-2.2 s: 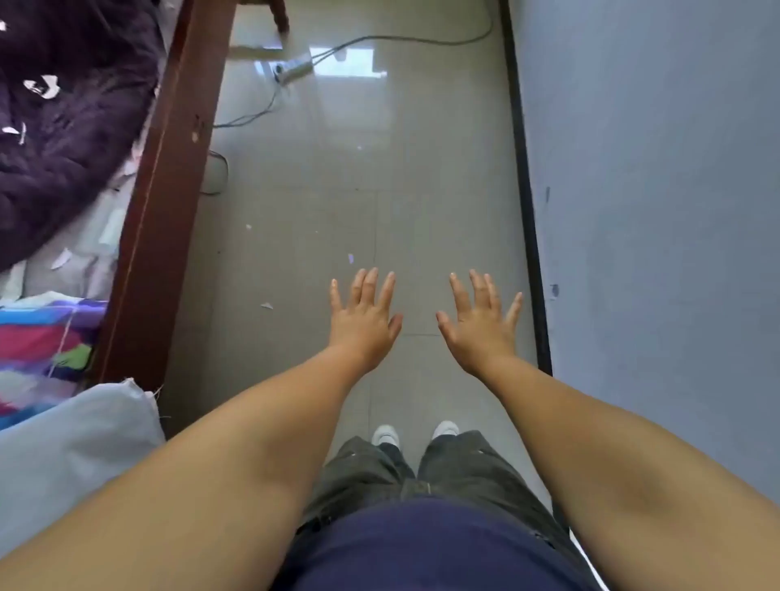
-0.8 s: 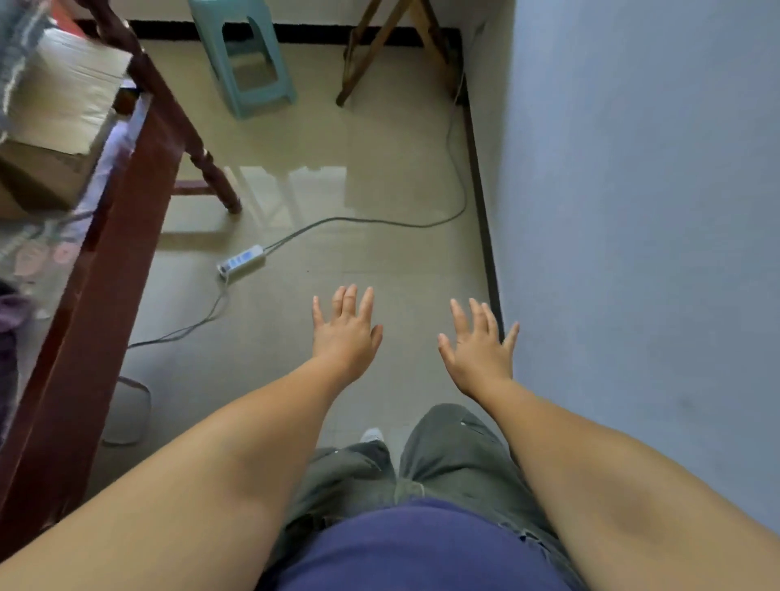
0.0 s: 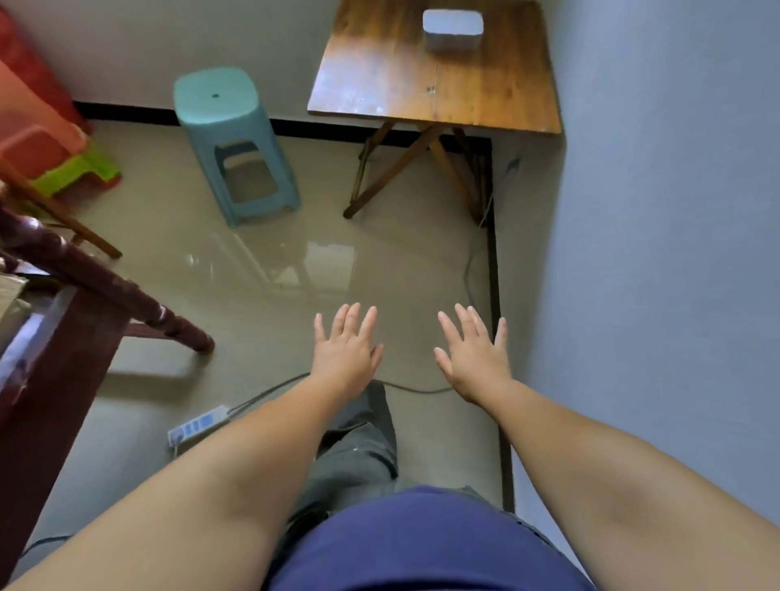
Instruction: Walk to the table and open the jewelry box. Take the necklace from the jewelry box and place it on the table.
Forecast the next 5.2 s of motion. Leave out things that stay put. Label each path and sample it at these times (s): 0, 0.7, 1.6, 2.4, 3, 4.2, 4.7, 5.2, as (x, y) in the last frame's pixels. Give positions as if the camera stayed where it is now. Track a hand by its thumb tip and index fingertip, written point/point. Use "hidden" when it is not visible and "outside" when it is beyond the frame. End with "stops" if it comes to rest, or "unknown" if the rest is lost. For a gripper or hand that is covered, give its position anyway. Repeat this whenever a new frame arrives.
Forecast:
silver necklace with round pendant: hidden hidden hidden (430, 30) hidden (368, 48) (373, 44) (373, 44)
left hand: (378, 338)/(368, 301) (419, 119)/(411, 101) (421, 21)/(428, 37) (421, 42)/(420, 42) (422, 41)/(421, 43) (377, 46)/(370, 53) (392, 40)/(394, 34) (428, 41)/(426, 46)
right hand: (439, 344)/(445, 311) (465, 121)/(471, 104) (455, 55)/(451, 37) (462, 12)/(462, 7) (427, 32)/(428, 38) (370, 81)/(368, 84) (402, 53)/(401, 53) (447, 39)/(452, 39)

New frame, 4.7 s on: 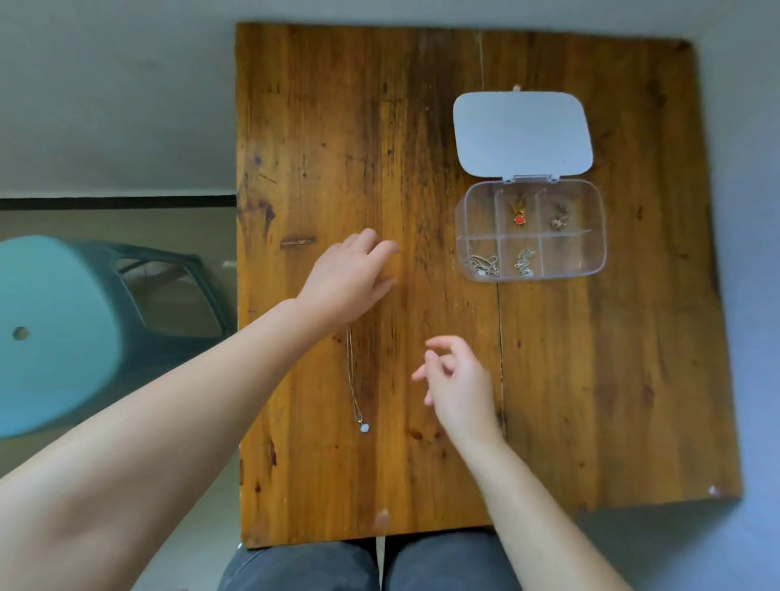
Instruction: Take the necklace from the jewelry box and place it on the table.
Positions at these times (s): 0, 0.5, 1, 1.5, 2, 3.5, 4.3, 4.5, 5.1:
gold necklace with red pendant: (519, 213) (516, 216) (542, 223) (453, 303) (410, 372) stops
thin necklace with flower pendant: (559, 217) (559, 217) (559, 217) (559, 217) (559, 217) (556, 274) (508, 351) (470, 373) (464, 375)
left hand: (391, 274)/(391, 245) (479, 275)/(471, 271) (536, 243)/(535, 210) (408, 259)/(384, 283) (422, 315)/(402, 306) (531, 265)/(509, 302) (494, 319)/(472, 332) (457, 311)/(431, 311) (456, 272)/(458, 242)
right hand: (427, 351)/(424, 343) (510, 215)/(518, 204) (535, 229)/(527, 220) (495, 331)/(491, 327) (419, 407)/(414, 403) (617, 280)/(603, 276) (517, 383)/(511, 375) (487, 433)/(481, 425) (527, 291)/(507, 284)

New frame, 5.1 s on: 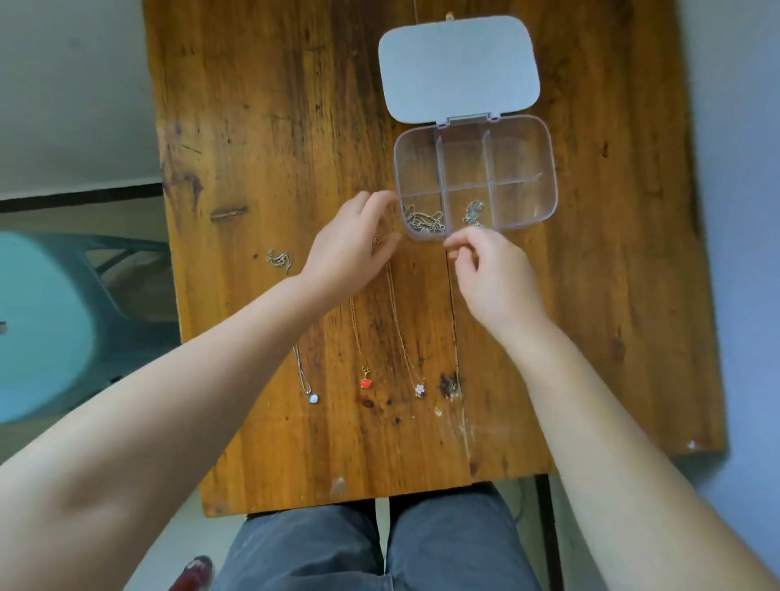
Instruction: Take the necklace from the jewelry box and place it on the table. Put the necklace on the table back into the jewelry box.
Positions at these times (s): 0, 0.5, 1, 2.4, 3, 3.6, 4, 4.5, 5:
silver necklace with round pendant: (297, 350) (297, 350) (297, 350) (297, 350) (297, 350) (297, 350) (297, 350) (289, 326) (322, 265)
silver necklace with round pendant: (424, 221) (420, 230) (508, 230) (472, 334) stops
thin silver necklace with small charm: (473, 213) (473, 213) (473, 213) hidden (592, 244) (563, 339) (561, 355) stops
left hand: (395, 232)/(394, 199) (420, 232)/(409, 224) (476, 231)/(467, 270) (435, 230)/(432, 223) (557, 238)/(537, 283) (557, 260)/(538, 265) (374, 370)/(365, 362) (309, 387)/(305, 391) (271, 301)/(271, 313)
right hand: (465, 246)/(447, 240) (425, 229)/(417, 229) (550, 216)/(542, 222) (480, 226)/(466, 227) (617, 243)/(608, 257) (558, 382)/(557, 405) (495, 324)/(483, 343) (312, 365)/(291, 357) (371, 236)/(366, 250)

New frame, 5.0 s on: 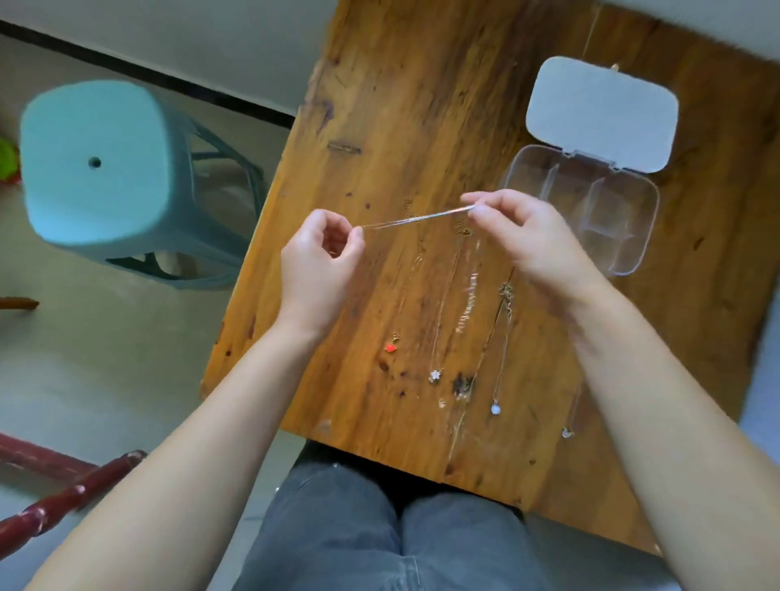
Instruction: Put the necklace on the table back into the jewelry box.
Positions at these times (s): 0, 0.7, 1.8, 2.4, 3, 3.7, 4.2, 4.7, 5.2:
silver necklace with round pendant: (414, 219) (516, 187) stops
gold necklace with red pendant: (406, 292) (406, 292) (576, 163) (560, 203) stops
silver necklace with round pendant: (505, 344) (505, 344) (505, 344) (505, 344) (513, 279) (509, 250) (506, 231) stops
thin silver necklace with small charm: (573, 408) (573, 408) (573, 408) (573, 408) (573, 408) (573, 408) (576, 381) (643, 263) (539, 250)
left hand: (358, 230)/(353, 240) (467, 217)/(470, 225) (531, 163)/(537, 169) (502, 292)/(513, 267) (515, 238)/(519, 244) (535, 255)/(541, 257) (575, 316)/(599, 312) (620, 235)/(625, 243) (447, 197)/(465, 202)
right hand: (470, 212)/(461, 221) (534, 204)/(517, 190) (661, 163)/(648, 161) (571, 286)/(557, 271) (510, 322)/(500, 325) (606, 336)/(594, 323) (570, 426)/(567, 425) (687, 275)/(685, 272) (533, 316)/(526, 309)

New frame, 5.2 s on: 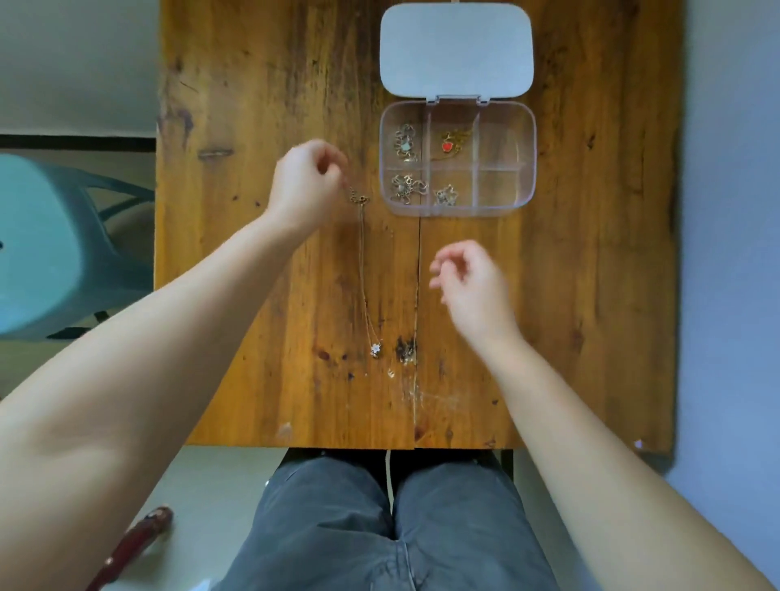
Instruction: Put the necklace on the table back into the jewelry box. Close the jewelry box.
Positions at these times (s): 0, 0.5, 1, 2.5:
clear jewelry box with white lid: (457, 122) (457, 122) (457, 122) (459, 164)
thin necklace with flower pendant: (363, 274) (366, 288) (613, 302) (638, 355)
left hand: (329, 170)/(349, 170) (360, 200)/(357, 199) (622, 200)/(627, 210) (373, 141)/(393, 117)
right hand: (447, 262)/(437, 258) (379, 344)/(385, 335) (598, 365)/(604, 362) (548, 144)/(531, 120)

